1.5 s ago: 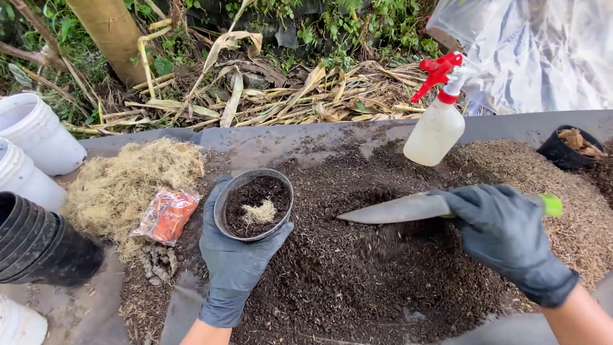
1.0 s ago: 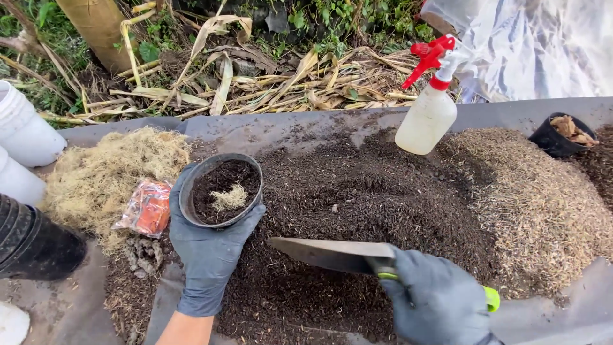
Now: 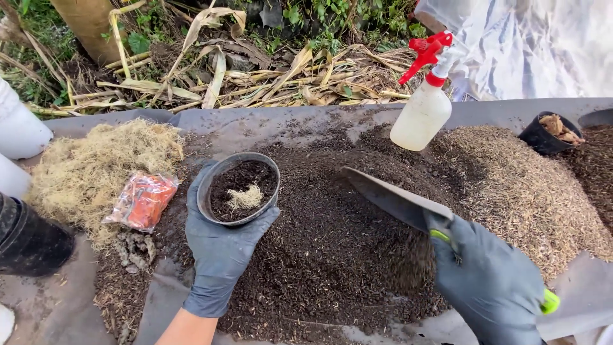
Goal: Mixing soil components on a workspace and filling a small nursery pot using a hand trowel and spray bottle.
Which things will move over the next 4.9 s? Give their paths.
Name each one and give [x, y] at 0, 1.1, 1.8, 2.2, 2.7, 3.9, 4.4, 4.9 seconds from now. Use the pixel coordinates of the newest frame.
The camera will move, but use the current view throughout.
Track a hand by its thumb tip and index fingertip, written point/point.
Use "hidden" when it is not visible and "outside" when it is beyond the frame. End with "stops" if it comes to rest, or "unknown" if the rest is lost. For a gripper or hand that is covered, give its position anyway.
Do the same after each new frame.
small black nursery pot: [239, 190] [237, 195] [230, 192] [210, 186] [174, 179] [221, 185] stops
hand trowel with green-tipped handle: [439, 227] [470, 179] [427, 163] [390, 138] [353, 141] [426, 169] [422, 278] [387, 272]
left hand: [226, 198]/[213, 170] [225, 204]/[204, 176] [265, 216]/[201, 171] [250, 212]/[174, 166] [159, 187]/[131, 160] [259, 205]/[188, 166] stops
right hand: [435, 234]/[448, 239] [465, 181]/[476, 186] [425, 173]/[417, 172] [397, 144]/[397, 143] [350, 149]/[348, 149] [436, 170]/[426, 155] [421, 294]/[427, 283] [393, 268]/[406, 255]

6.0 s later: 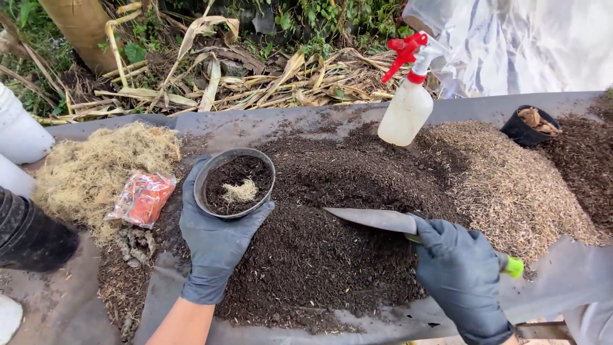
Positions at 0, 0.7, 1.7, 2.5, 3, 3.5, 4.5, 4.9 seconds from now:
small black nursery pot: [235, 183] [240, 184] [222, 182] [216, 180] [216, 181] [219, 178] [245, 186] [256, 191]
hand trowel with green-tipped handle: [414, 230] [396, 214] [381, 215] [387, 248] [402, 150] [330, 144] [515, 192] [425, 195]
left hand: [269, 208]/[209, 164] [271, 207]/[217, 162] [256, 206]/[196, 162] [254, 200]/[186, 160] [239, 202]/[186, 164] [255, 195]/[185, 160] [277, 206]/[223, 164] [285, 211]/[235, 167]
right hand: [425, 240]/[417, 217] [405, 221]/[406, 209] [399, 225]/[378, 202] [413, 252]/[385, 224] [399, 151]/[406, 156] [322, 145]/[337, 158] [522, 197]/[513, 188] [410, 195]/[416, 205]

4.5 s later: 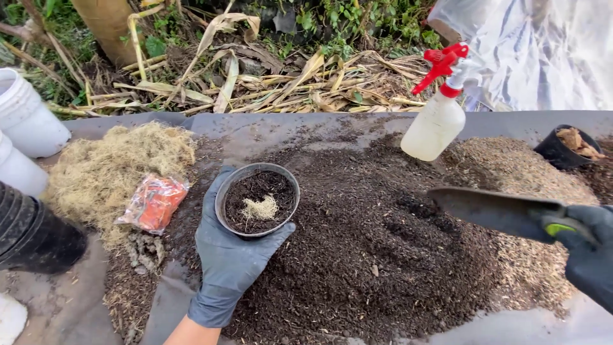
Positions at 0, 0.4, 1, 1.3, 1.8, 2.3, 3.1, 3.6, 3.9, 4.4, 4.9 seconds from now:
small black nursery pot: [258, 200] [269, 204] [278, 204] [279, 204] [280, 205] [280, 205] [281, 210] [282, 209] [285, 211] [291, 217] [288, 216]
hand trowel with green-tipped handle: [551, 222] [452, 221] [447, 219] [458, 198] [372, 157] [365, 136] [404, 122] [420, 132] [416, 150] [403, 171] [393, 185]
left hand: [290, 223]/[235, 175] [298, 228]/[248, 178] [308, 234]/[248, 180] [307, 233]/[250, 177] [308, 233]/[250, 176] [309, 237]/[245, 178] [303, 242]/[271, 184] [280, 229]/[260, 185] [311, 242]/[261, 180] [314, 241]/[265, 182] [313, 242]/[261, 176]
right hand: [558, 228]/[547, 217] [434, 219]/[439, 230] [458, 229]/[466, 212] [478, 213]/[487, 189] [436, 165]/[403, 131] [426, 137]/[382, 94] [430, 68]/[440, 83] [448, 85]/[464, 115] [448, 125]/[477, 151] [471, 146]/[423, 146] [472, 176]/[420, 171]

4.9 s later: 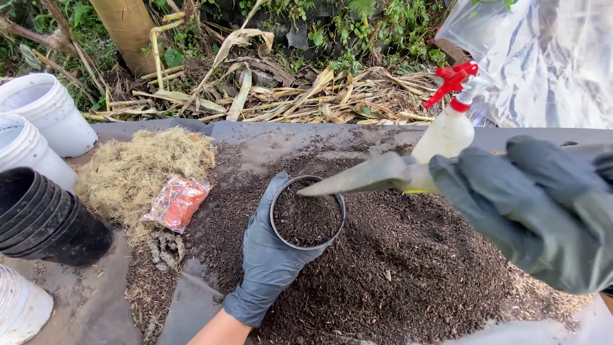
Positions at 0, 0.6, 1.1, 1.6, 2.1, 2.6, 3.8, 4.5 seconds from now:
small black nursery pot: [307, 213] [308, 211] [315, 216] [316, 215] [324, 219] [330, 222] stops
hand trowel with green-tipped handle: [417, 175] [426, 221] stops
white spray bottle with red trigger: [447, 127] [447, 127] [458, 124] [452, 138] [484, 231] [501, 293] [442, 320] [473, 310]
left hand: [330, 238]/[284, 175] [335, 237]/[304, 191] [338, 248]/[288, 186] [344, 252]/[294, 191] [346, 252]/[296, 190] [347, 253]/[302, 192] [349, 251]/[301, 192] [351, 248]/[304, 191]
right hand: [484, 174]/[437, 168] [442, 236]/[442, 223] [449, 113]/[466, 92] [430, 112]/[431, 98] [465, 165]/[434, 149] [423, 232]/[439, 262] [372, 276]/[361, 254] [411, 279]/[397, 253]

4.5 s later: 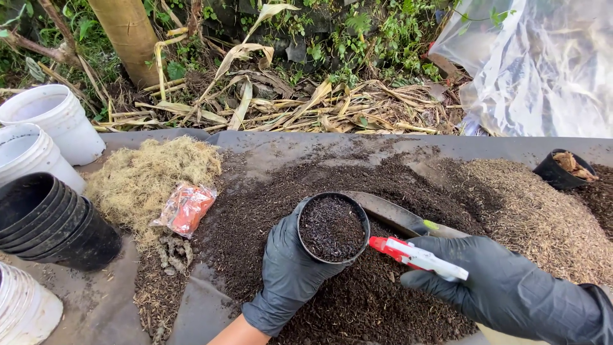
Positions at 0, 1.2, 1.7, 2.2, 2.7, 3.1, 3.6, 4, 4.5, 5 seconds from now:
white spray bottle with red trigger: [474, 302] [469, 300] [476, 295] [484, 278] [455, 295] [453, 310] [491, 298] [480, 305] [493, 295] [511, 136]
right hand: [413, 284]/[398, 259] [398, 289]/[394, 267] [408, 285]/[392, 239] [387, 242]/[384, 225] [368, 276]/[356, 260] [386, 291]/[377, 273] [411, 276]/[398, 228] [406, 287]/[390, 254] [431, 255]/[408, 224] [512, 73]/[499, 73]

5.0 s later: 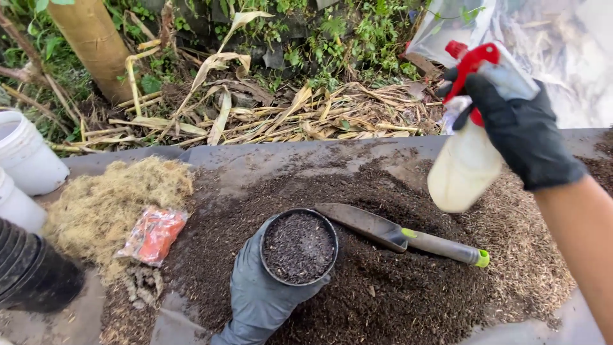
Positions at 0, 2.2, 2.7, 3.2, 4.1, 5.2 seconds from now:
small black nursery pot: [299, 247] [209, 133] [213, 139] [206, 149] stops
hand trowel with green-tipped handle: [403, 236] [403, 236] [403, 236] [403, 236] [435, 237] [378, 267]
white spray bottle with red trigger: [476, 139] [422, 146] stops
left hand: [323, 281]/[268, 221] [230, 142]/[172, 113] [244, 148]/[169, 112] [284, 260]/[214, 196] [286, 241]/[290, 212] [224, 207]/[250, 203]

